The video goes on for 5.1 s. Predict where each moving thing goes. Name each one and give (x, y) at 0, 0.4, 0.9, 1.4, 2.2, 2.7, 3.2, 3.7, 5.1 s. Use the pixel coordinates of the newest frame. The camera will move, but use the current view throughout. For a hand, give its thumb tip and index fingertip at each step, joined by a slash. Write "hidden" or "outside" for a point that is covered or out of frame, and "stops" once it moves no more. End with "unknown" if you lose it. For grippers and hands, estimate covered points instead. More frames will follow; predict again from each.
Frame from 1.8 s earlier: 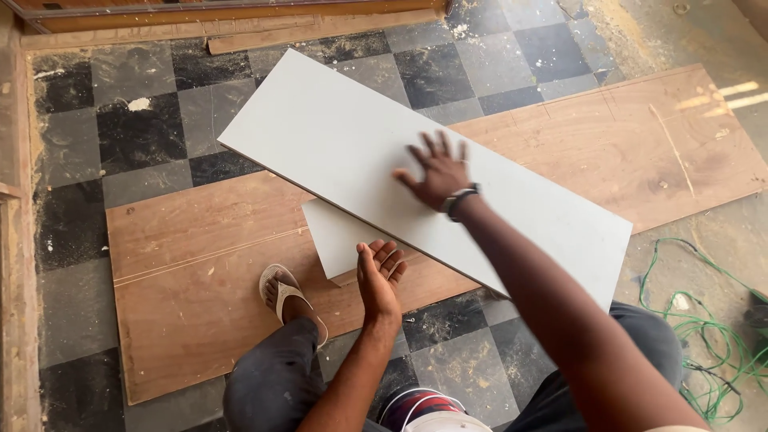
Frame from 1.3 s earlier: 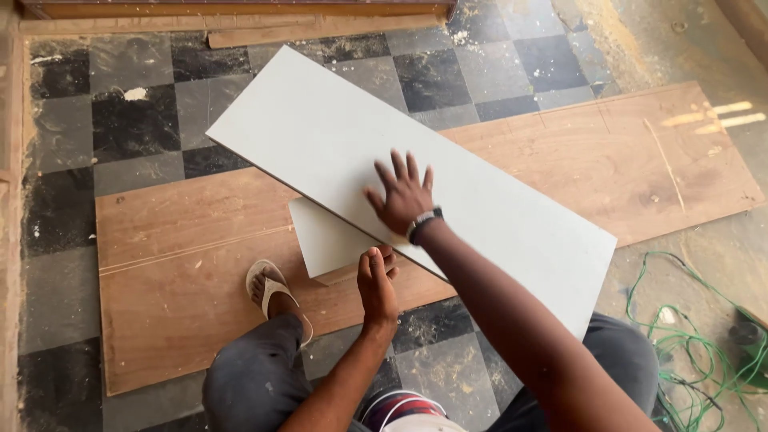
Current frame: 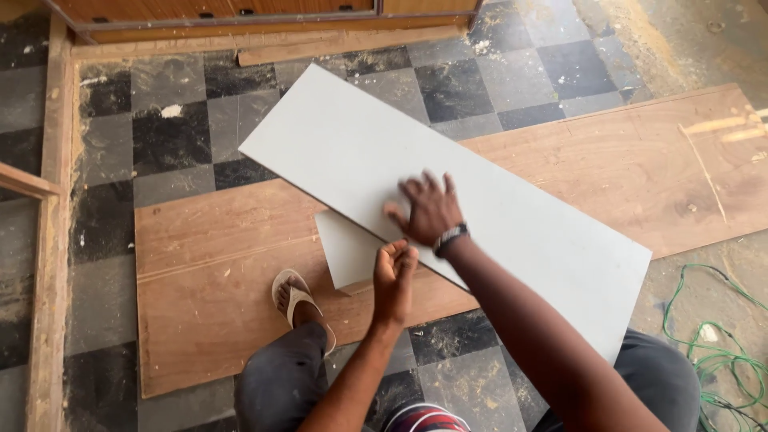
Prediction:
plain white laminated panel: (446, 206) (424, 201) (425, 216) (425, 216) (458, 194) (500, 198) (589, 191) (654, 180) (589, 205)
ball of crumpled masking tape: hidden hidden (441, 234) (404, 282) (372, 242) (416, 244) stops
left hand: (415, 250)/(405, 243) (398, 238)/(399, 232) (352, 233)/(365, 232) (389, 244)/(413, 251) (385, 233)/(351, 210) (485, 254)/(474, 251) (512, 206)/(502, 200) (563, 187)/(553, 188) (385, 316)/(367, 308)
right hand: (391, 205)/(408, 179) (415, 236)/(422, 199) (445, 219)/(445, 199) (483, 256)/(475, 236) (622, 254)/(627, 260) (665, 231)/(650, 250) (710, 264)/(693, 282) (754, 284)/(729, 290) (464, 233)/(452, 198)

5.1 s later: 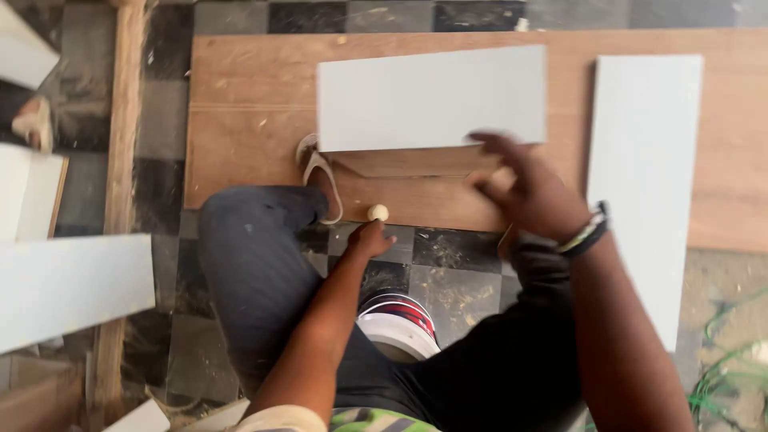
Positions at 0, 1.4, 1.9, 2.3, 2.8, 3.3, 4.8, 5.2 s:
ball of crumpled masking tape: (378, 214) hidden hidden hidden (261, 292) (325, 324) (186, 290) (161, 267)
white panel with taped edges: hidden outside outside outside outside (228, 387) outside outside
white panel with taped edges: hidden hidden hidden outside outside (108, 419) outside outside
left hand: (393, 239)/(378, 226) (154, 170)/(141, 167) outside outside (79, 410)/outside (178, 416)/(124, 402) outside outside
right hand: (476, 183)/(477, 137) (481, 149)/(474, 148) unknown

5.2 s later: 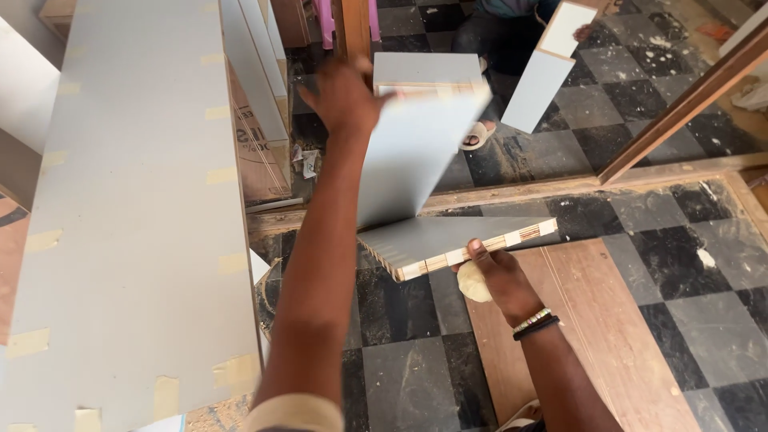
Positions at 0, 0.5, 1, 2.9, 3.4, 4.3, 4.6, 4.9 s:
ball of crumpled masking tape: (475, 281) (465, 296) (471, 311) hidden outside outside outside outside
white panel with taped edges: (450, 242) (447, 253) (445, 258) (466, 425) outside outside outside outside
white panel with taped edges: (410, 150) (384, 127) (401, 153) (433, 217) stops
left hand: (399, 95)/(362, 66) (382, 145)/(355, 144) (383, 140)/(295, 120) (404, 340)/(403, 352) (556, 327)/(549, 332) outside outside outside
right hand: (472, 240)/(458, 261) (465, 259)/(451, 277) (471, 274)/(459, 282) outside outside outside outside outside

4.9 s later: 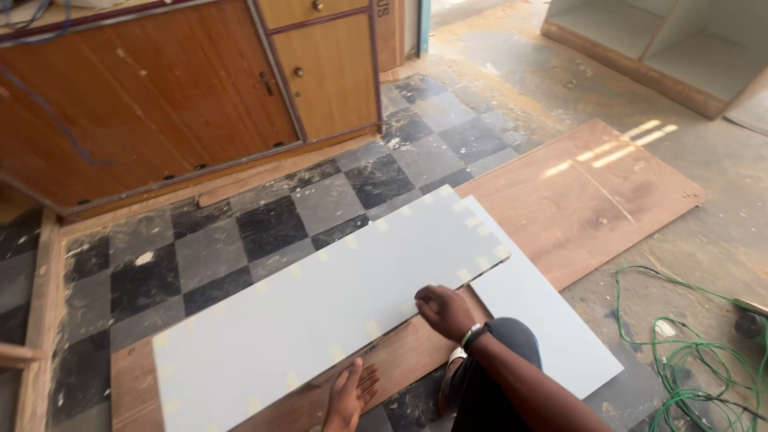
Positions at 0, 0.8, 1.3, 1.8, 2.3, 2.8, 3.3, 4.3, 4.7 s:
ball of crumpled masking tape: (470, 311) (380, 400) outside outside (336, 408) (343, 381) (343, 385) (343, 395) (346, 405)
white panel with taped edges: (342, 310) (349, 294) stops
left hand: (355, 356)/(360, 363) (349, 403)/(363, 393) (343, 421)/(348, 417) (336, 421)/(340, 419) (336, 396)/(336, 388) (352, 383)/(340, 366) (348, 386)/(344, 374) (332, 384)/(348, 375) (357, 403)/(360, 390)
right hand: (420, 300)/(421, 296) (378, 372)/(376, 370) (366, 386)/(366, 372) (358, 367)/(349, 346) (362, 351)/(354, 337) (351, 346)/(355, 344) (360, 393)/(351, 352) (342, 396)/(349, 388) (367, 371)/(364, 347)

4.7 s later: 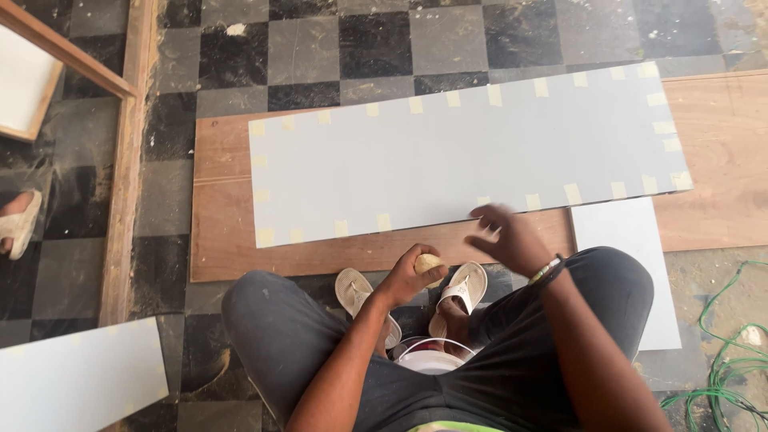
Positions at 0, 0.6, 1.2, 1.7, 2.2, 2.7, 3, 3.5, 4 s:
ball of crumpled masking tape: (427, 265) (428, 270) (426, 265) (410, 287) (416, 267) stops
left hand: (444, 267)/(440, 258) (432, 249)/(432, 257) (430, 247)/(428, 255) (411, 268)/(413, 272) (430, 271)/(423, 259) (430, 270)/(425, 262) (433, 272)/(429, 257) (426, 275)/(428, 251) (442, 282)/(418, 246)
right hand: (467, 244)/(468, 221) (483, 224)/(490, 205) (486, 200)/(491, 201) (476, 272)/(481, 261) (484, 228)/(472, 240) (472, 227)/(470, 240) (466, 254)/(468, 257) (439, 276)/(428, 261) (432, 293)/(424, 254)

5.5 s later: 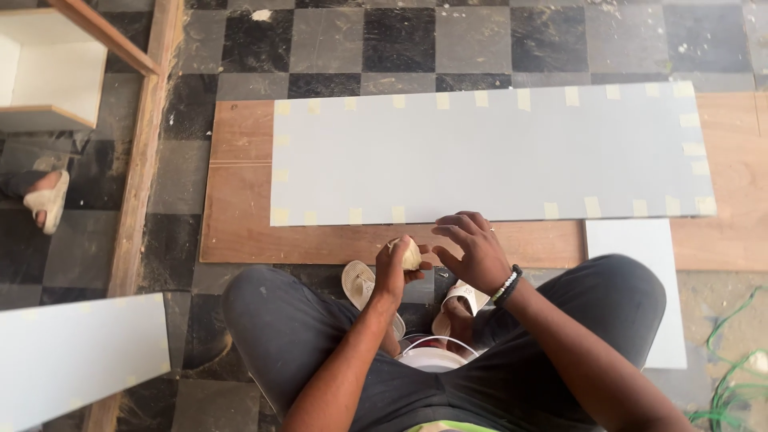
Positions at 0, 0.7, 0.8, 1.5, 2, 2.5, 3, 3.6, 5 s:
ball of crumpled masking tape: (407, 253) (395, 249) (394, 249) (397, 250) (397, 254) (398, 251) (412, 260) (418, 252) (426, 268)
left hand: (408, 238)/(417, 239) (408, 240)/(399, 233) (406, 239)/(399, 233) (394, 230)/(398, 235) (392, 231)/(398, 239) (405, 230)/(403, 234) (411, 238)/(424, 238) (397, 230)/(441, 243) (421, 248)/(430, 253)
right hand: (437, 251)/(436, 229) (397, 230)/(394, 211) (398, 231)/(398, 212) (414, 224)/(420, 226) (418, 269)/(418, 230) (424, 283)/(433, 278) (418, 248)/(427, 249) (412, 262)/(409, 232) (472, 209)/(475, 195)

